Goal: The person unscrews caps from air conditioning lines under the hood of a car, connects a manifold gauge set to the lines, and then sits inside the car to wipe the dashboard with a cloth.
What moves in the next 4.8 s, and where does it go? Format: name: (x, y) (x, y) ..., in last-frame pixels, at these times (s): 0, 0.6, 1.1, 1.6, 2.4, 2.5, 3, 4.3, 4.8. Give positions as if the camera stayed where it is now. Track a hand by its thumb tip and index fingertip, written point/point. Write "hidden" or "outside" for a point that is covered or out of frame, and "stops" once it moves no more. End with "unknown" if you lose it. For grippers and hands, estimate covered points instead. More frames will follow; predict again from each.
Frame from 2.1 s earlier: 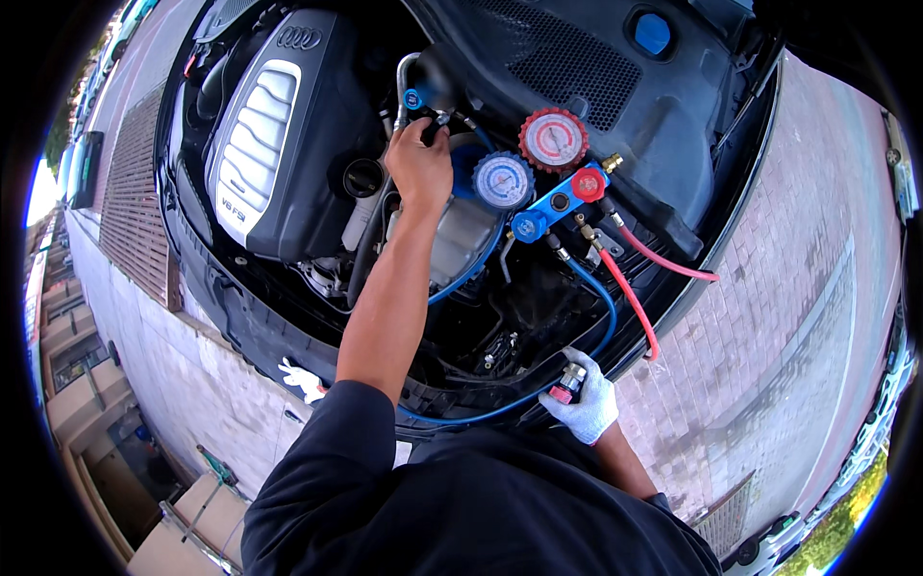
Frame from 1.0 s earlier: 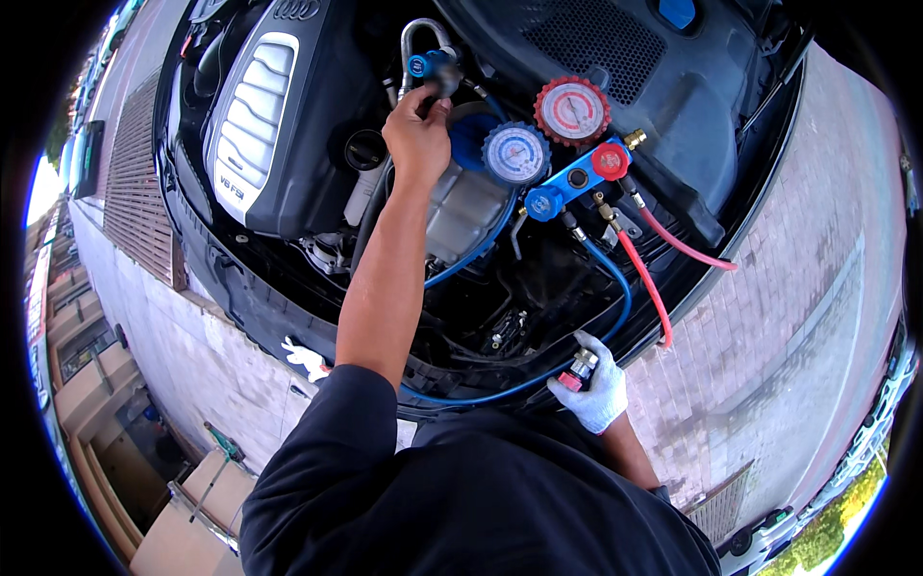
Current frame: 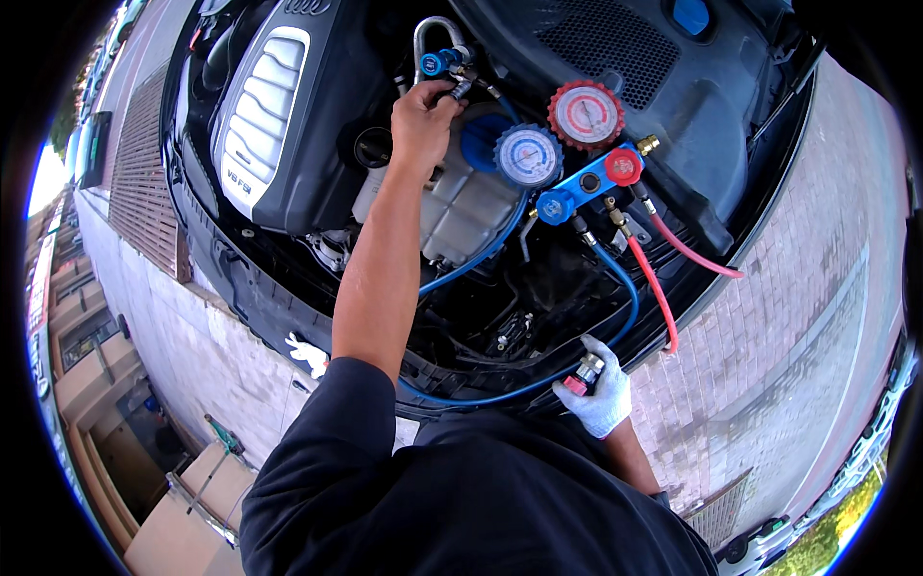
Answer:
small black valve cap: (444, 99) (426, 96) (533, 31) (529, 43) (536, 61) stops
red hose with quick coupler: (584, 374) (582, 374) (579, 372) (578, 374) (574, 360) (572, 360) (421, 159) (467, 101) (461, 99)
left hand: (446, 98)/(451, 87) (423, 95)/(435, 81) (528, 36)/(538, 17) (517, 40)/(532, 31) (540, 61)/(525, 27) (529, 67)/(513, 36) (415, 190)/(427, 129) (472, 112)/(451, 98) (472, 107)/(450, 94)
right hand: (555, 388)/(590, 338) (555, 387)/(591, 338) (553, 387)/(585, 340) (552, 387)/(586, 340) (551, 382)/(588, 327) (551, 381)/(587, 321) (444, 197)/(456, 146) (543, 115)/(559, 117) (527, 89)/(547, 91)

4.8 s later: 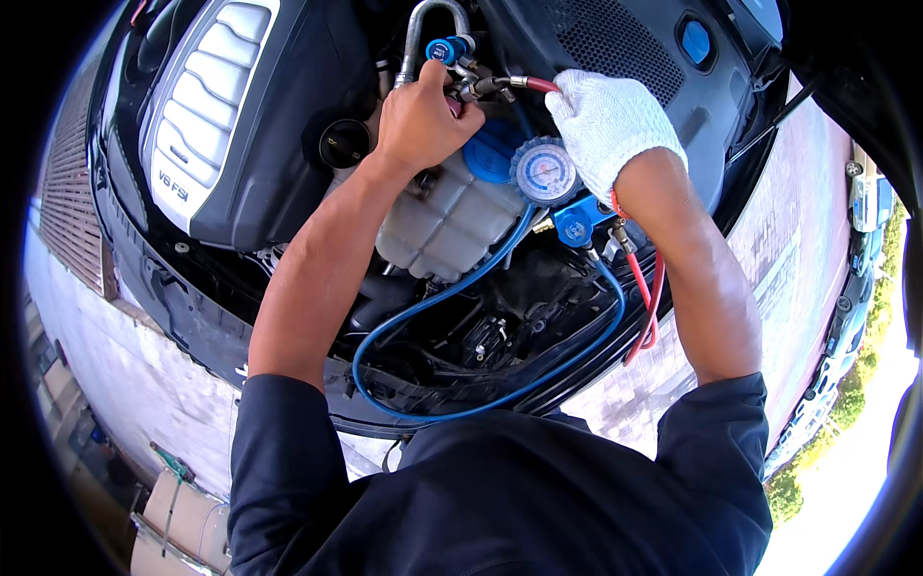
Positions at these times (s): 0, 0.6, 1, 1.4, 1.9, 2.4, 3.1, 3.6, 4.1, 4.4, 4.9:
left hand: (468, 104)/(443, 87) (471, 102)/(446, 85) (478, 109)/(455, 84) (471, 102)/(431, 105) (466, 110)/(432, 108) (457, 107)/(424, 104) (463, 105)/(424, 104) (462, 105)/(425, 99) (460, 105)/(423, 112) (463, 107)/(426, 99) (457, 112)/(425, 98)
right hand: (555, 98)/(567, 102) (565, 104)/(569, 106) (562, 124)/(576, 134) (576, 134)/(581, 128) (570, 134)/(574, 121) (604, 269)/(612, 247) (611, 323)/(620, 309) stops

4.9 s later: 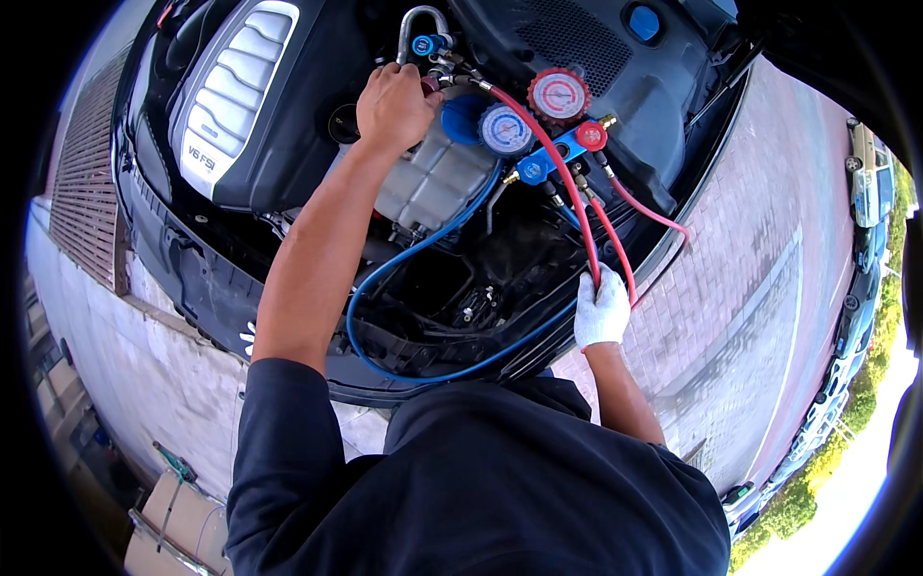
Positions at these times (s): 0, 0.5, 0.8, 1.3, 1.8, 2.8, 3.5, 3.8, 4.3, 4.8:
manifold gauge set: (552, 135) (552, 135) (552, 135) (552, 135) (552, 135) (575, 137) (750, 86) outside outside outside
loose white work glove: (249, 338) (249, 338) (249, 338) (270, 334) (300, 344) (506, 471) (615, 397) (647, 397) (664, 376) (688, 368)
left hand: (438, 93)/(413, 85) (446, 85)/(414, 92) (377, 214)/(343, 196) (298, 327)/(280, 326) (296, 356)/(299, 348) (496, 498)/(498, 482) (600, 416)/(600, 405) (632, 409)/(631, 400) (662, 404)/(661, 397) (673, 385)/(670, 375)
right hand: (585, 275)/(596, 266) (588, 272)/(597, 263) (592, 267)/(613, 249) (516, 370)/(526, 347) (601, 374)/(609, 361) (586, 192)/(598, 127) (748, 112)/(737, 104) outside outside (680, 5)/outside

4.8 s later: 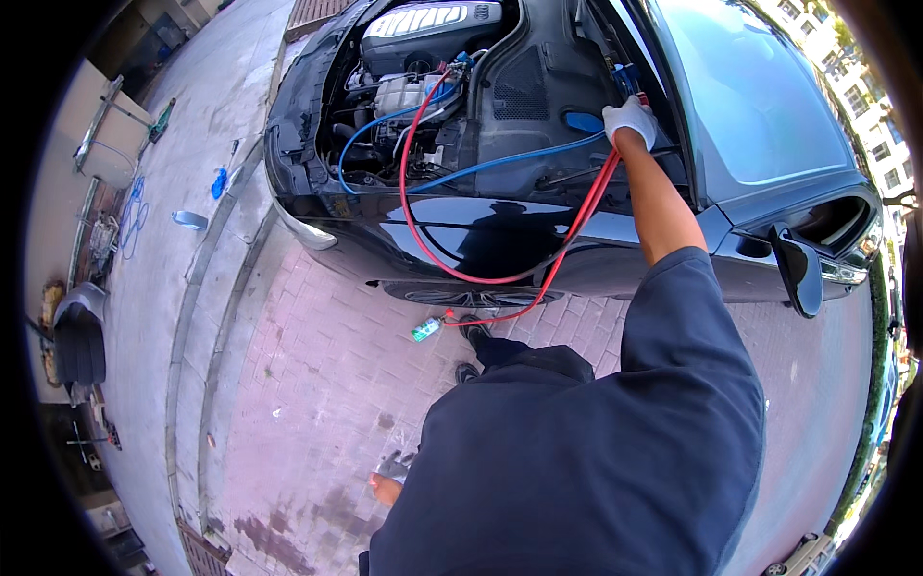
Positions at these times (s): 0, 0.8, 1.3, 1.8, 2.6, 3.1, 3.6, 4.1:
loose white work glove: (394, 468) (671, 396) (776, 436) (820, 395) (810, 362) (811, 319) (812, 318) (804, 278)
black car driver's door: (800, 256) (800, 256) (800, 256) (800, 256) (792, 272) (779, 290) (754, 388) (791, 380)
left hand: (369, 466)/(380, 466) (643, 410)/(634, 406) (759, 426)/(753, 427) (813, 360)/(808, 371) (807, 292)/(803, 286) (793, 316)/(791, 310) (770, 472)/(764, 481) (789, 403)/(789, 408)
right hand: (609, 109)/(631, 102) (683, 418)/(666, 427) (764, 435)/(756, 432) (812, 402)/(808, 398) (806, 351)/(805, 350) (802, 319)/(801, 321) (799, 320)/(796, 321) (793, 276)/(788, 273)

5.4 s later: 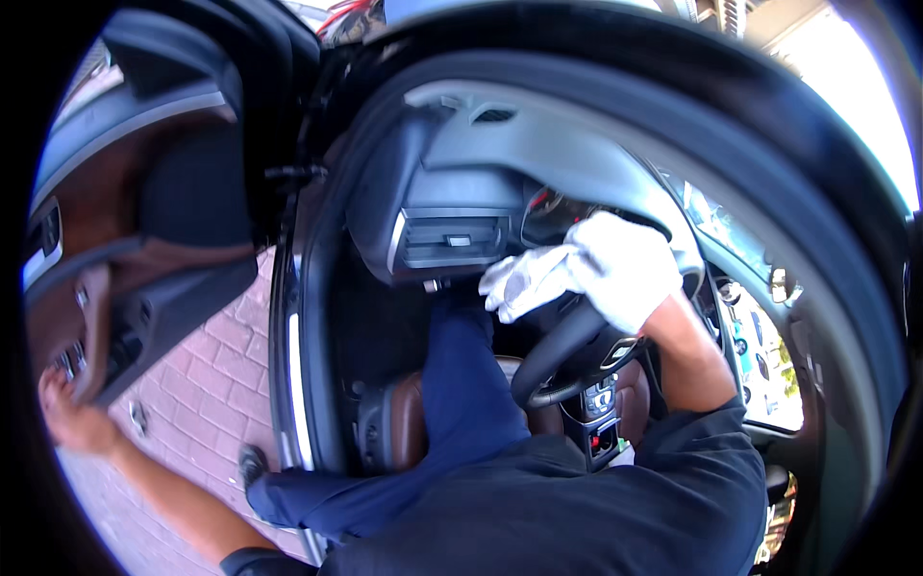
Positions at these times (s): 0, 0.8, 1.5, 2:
loose white work glove: (528, 281) (498, 283) (497, 287) (464, 301)
black car driver's door: (123, 266) (286, 549) stops
left hand: (86, 375)/(80, 357) (264, 449)/(263, 447) (200, 504)/(199, 494) (201, 542)/(190, 526)
right hand: (575, 255)/(576, 239) (542, 235)/(527, 219) (546, 240)/(534, 225) (520, 245)/(514, 216)

